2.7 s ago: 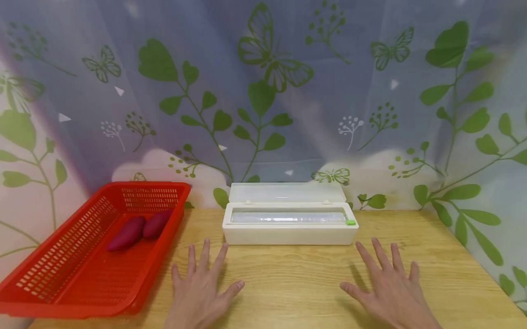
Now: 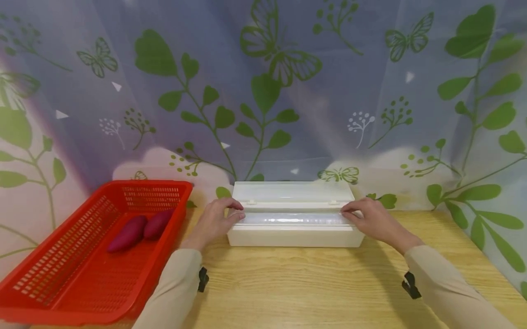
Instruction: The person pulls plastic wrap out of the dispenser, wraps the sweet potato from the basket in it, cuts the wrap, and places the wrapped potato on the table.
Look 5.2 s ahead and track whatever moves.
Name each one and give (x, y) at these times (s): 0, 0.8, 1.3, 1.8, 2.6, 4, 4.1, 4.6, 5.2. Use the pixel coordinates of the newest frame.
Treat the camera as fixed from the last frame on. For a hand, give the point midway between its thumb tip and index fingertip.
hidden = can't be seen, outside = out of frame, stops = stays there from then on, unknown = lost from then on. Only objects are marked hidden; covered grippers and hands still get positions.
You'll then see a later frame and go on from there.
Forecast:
clear plastic wrap sheet: (292, 217) (292, 211) (292, 207) (293, 203) (294, 198) (293, 192) (292, 192) (293, 189) (293, 187)
left hand: (244, 210) (240, 202) (239, 194) (237, 188) (235, 182) (233, 172) (233, 172) (231, 167) (229, 164)
right hand: (338, 212) (342, 204) (344, 198) (345, 191) (348, 181) (351, 169) (352, 168) (354, 165) (356, 160)

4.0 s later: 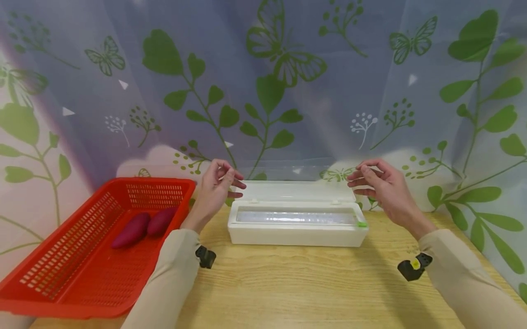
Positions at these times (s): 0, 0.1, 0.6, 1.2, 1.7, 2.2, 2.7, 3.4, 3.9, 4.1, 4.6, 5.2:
clear plastic wrap sheet: (296, 191) (295, 191) (296, 188) (296, 186) (296, 184) (297, 183) (297, 181) (298, 177) (298, 176) (298, 177) (299, 185) (299, 193)
left hand: (236, 170) (236, 170) (235, 166) (233, 163) (232, 160) (230, 156) (229, 153) (228, 149) (226, 149) (225, 150) (222, 165) (228, 178)
right hand: (354, 169) (354, 169) (356, 165) (359, 161) (361, 158) (364, 153) (366, 151) (371, 148) (375, 146) (377, 148) (384, 162) (379, 173)

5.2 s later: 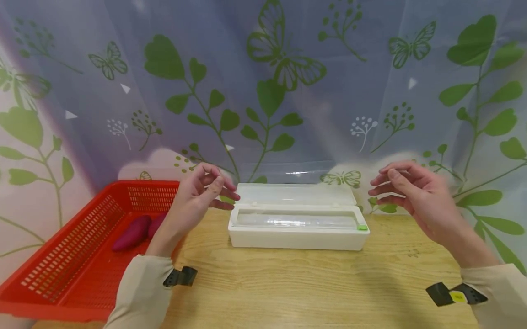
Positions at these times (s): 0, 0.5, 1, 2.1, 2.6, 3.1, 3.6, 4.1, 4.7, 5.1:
clear plastic wrap sheet: (299, 196) (299, 214) (300, 236) (299, 266) (298, 275) (298, 280) stops
left hand: (228, 181) (229, 200) (231, 224) (242, 271) (246, 287) (243, 299) (245, 299) (243, 302) (243, 292) (252, 272)
right hand: (379, 176) (373, 196) (368, 220) (360, 280) (353, 302) (350, 308) (349, 306) (351, 303) (347, 290) (347, 289)

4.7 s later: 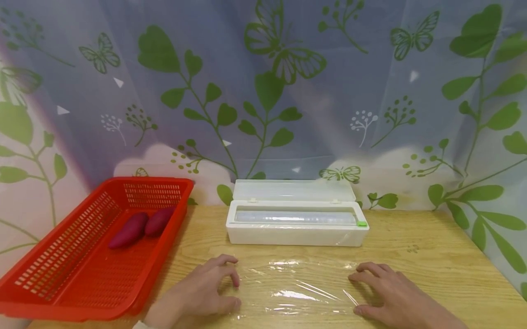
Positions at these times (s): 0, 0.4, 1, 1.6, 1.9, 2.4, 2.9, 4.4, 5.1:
left hand: (241, 290) (250, 270) (245, 234) (233, 213) (218, 201) (194, 190) (176, 193) (165, 217) (163, 215)

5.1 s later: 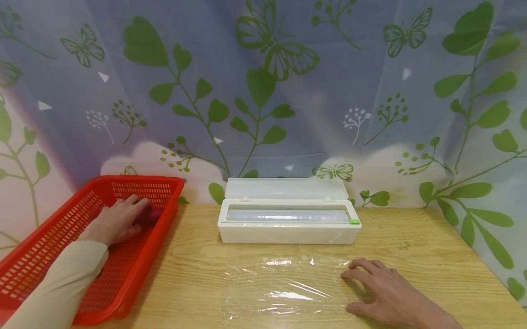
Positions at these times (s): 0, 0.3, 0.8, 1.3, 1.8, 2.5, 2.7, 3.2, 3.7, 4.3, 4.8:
purple sweet potato: (148, 214) (146, 207) (141, 202) (143, 202) (144, 192) (168, 194) (173, 194) (195, 199) (219, 214) (246, 235) (270, 254)
left hand: (153, 215) (155, 206) (152, 200) (153, 202) (151, 192) (173, 194) (178, 195) (199, 200) (221, 213) (249, 232) (270, 249)

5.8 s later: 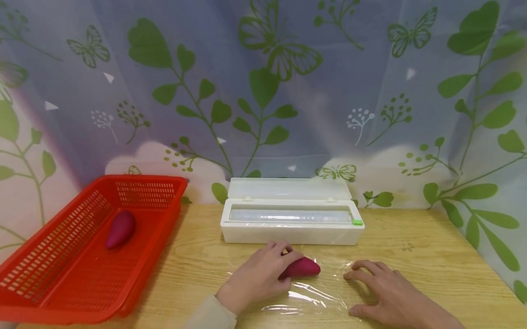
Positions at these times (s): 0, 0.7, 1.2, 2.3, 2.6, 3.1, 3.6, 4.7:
clear plastic wrap sheet: (294, 282) (294, 282) (294, 282) (295, 273) (294, 266) (293, 262) (294, 260) (288, 262)
left hand: (294, 261) (287, 263) (245, 303) (236, 288) (234, 272) (235, 254) (237, 248) (241, 245)
right hand: (342, 287) (343, 287) (348, 285) (355, 295) (355, 279) (349, 262) (347, 255) (309, 271)

